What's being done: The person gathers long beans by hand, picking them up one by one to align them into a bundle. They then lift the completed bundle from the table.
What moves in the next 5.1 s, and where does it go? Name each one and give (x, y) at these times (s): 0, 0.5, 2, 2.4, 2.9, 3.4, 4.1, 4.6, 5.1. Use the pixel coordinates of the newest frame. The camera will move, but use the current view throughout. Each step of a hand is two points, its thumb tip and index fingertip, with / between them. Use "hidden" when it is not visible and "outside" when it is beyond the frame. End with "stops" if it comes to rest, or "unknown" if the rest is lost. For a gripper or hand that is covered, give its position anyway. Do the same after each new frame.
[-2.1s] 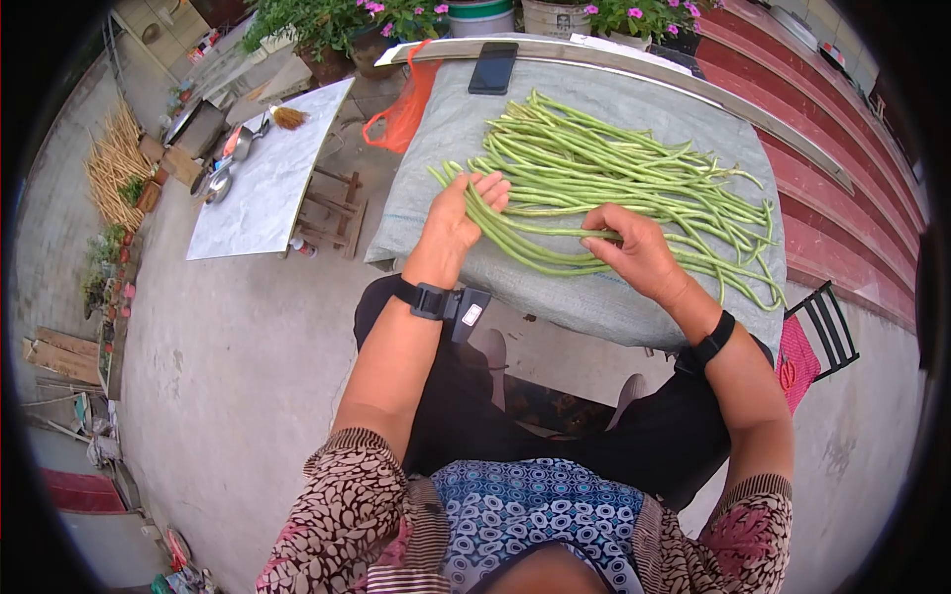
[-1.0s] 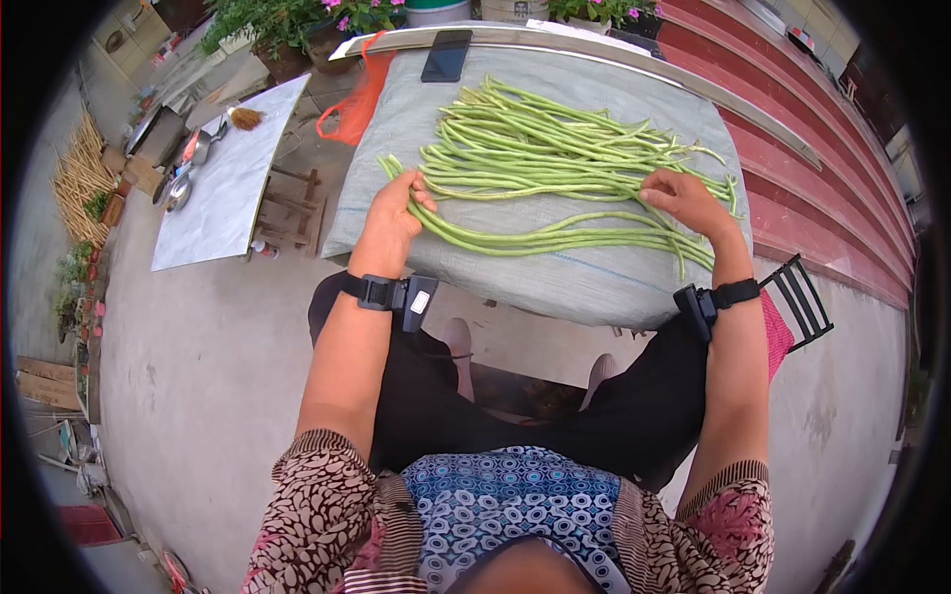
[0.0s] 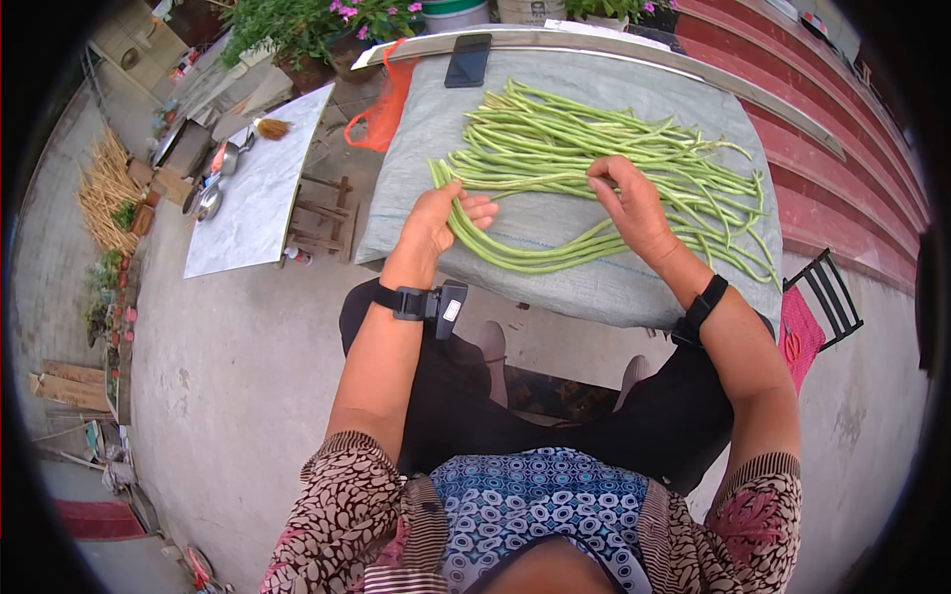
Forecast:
pale long green bean: (576, 183) (565, 198) (573, 243) hidden hidden hidden hidden hidden hidden
long green bean: hidden hidden (596, 198) (568, 210) (562, 227) (578, 228) hidden hidden hidden
left hand: (456, 181)/(469, 191) (455, 168)/(471, 170) (442, 186)/(454, 188) (445, 182)/(454, 184) (438, 179)/(449, 180) (444, 177)/(445, 178) (445, 189)/(443, 189) (451, 187)/(460, 189) (452, 170)/(466, 170)
right hand: (596, 184)/(597, 175) (584, 206)/(580, 194) (612, 204)/(616, 196) (575, 219)/(570, 210) (571, 237)/(565, 229) (639, 186)/(661, 200) (601, 205)/(603, 191) (596, 209)/(599, 196) (596, 187)/(599, 181)

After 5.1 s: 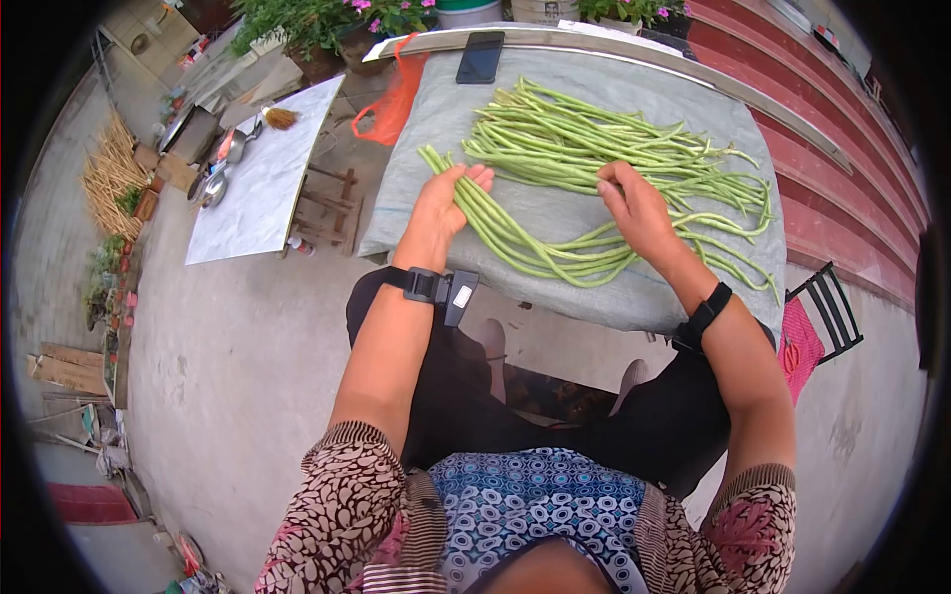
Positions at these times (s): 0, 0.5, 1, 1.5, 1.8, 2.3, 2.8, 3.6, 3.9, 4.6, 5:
bundle of long green beans: (550, 263) (548, 258) (554, 251) (566, 239) (566, 244) (562, 252) stops
long green bean: (588, 187) (571, 211) (605, 190) (614, 199) (605, 216) hidden hidden hidden hidden hidden hidden
long green bean: hidden hidden hidden hidden (640, 193) (607, 199) (583, 230) (601, 219) hidden hidden hidden
long green bean: hidden hidden hidden hidden hidden hidden hidden (620, 185) (627, 182) (585, 211) (587, 224)
left hand: (460, 165)/(473, 166) (454, 151)/(466, 152) (434, 154)/(443, 165) (425, 165)/(429, 173) (445, 167)/(450, 172) (464, 174)/(472, 179) (466, 162)/(477, 164) (460, 162)/(462, 169) (460, 165)/(466, 169) (474, 171)/(484, 171) (467, 165)/(472, 166)
right hand: (603, 188)/(606, 182) (581, 220)/(583, 212) (666, 195)/(668, 185) (765, 216)/(759, 202) (691, 187)/(687, 174) (628, 210)/(629, 204) (602, 237)/(593, 227) (691, 186)/(702, 190) (659, 191)/(654, 174) (604, 215)/(598, 206) (604, 227)/(604, 222)

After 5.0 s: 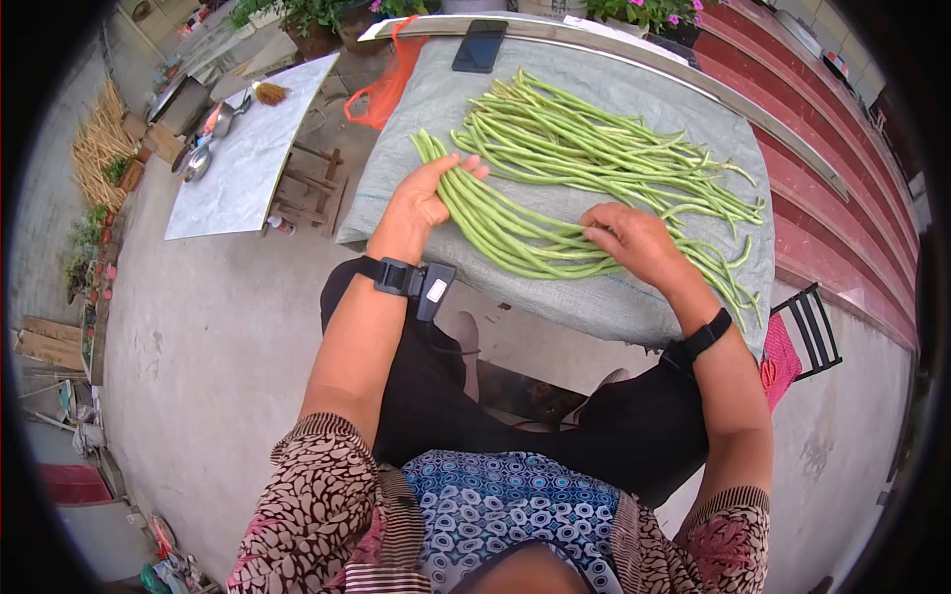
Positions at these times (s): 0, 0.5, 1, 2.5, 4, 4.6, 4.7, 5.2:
long green bean: (576, 227) (595, 202) hidden hidden hidden hidden hidden hidden
long green bean: hidden hidden (592, 186) (579, 179) (555, 219) (568, 252) (568, 257) (563, 263)
right hand: (595, 234)/(595, 228) (716, 195)/(725, 203) (617, 198)/(618, 183) (627, 163)/(627, 154) (582, 225)/(580, 226) (579, 228)/(587, 214) (578, 227)/(588, 216) (572, 216)/(566, 206)

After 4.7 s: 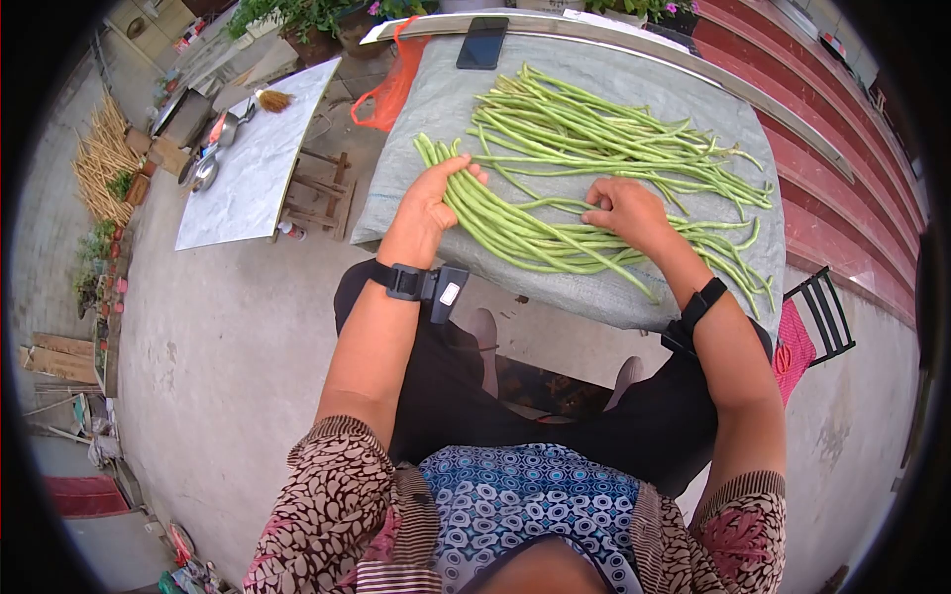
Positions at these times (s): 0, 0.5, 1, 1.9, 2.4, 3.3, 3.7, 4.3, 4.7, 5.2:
long green bean: (582, 248) (578, 254) (573, 258) (569, 258) (569, 260) (557, 267) (561, 262) stops
long green bean: hidden hidden hidden (577, 173) (577, 173) (579, 190) (564, 207) hidden hidden hidden
long green bean: hidden hidden hidden hidden hidden (577, 165) (577, 165) (603, 170) (599, 186) (578, 182)
left hand: (466, 157)/(467, 160) (469, 165)/(472, 167) (472, 151)/(476, 154) (476, 139)/(483, 134) (480, 144)/(484, 146) (466, 163)/(475, 172) (467, 158)/(476, 161) (465, 157)/(467, 158) (467, 158)/(480, 164) (471, 147)/(481, 143)
right hand: (592, 218)/(600, 207) (585, 207)/(579, 197) (593, 230)/(584, 218) (577, 206)/(575, 193) (572, 212)/(567, 198) (598, 195)/(603, 183) (568, 210)/(573, 207) (616, 189)/(623, 169) (600, 194)/(604, 182) (586, 194)/(583, 181)

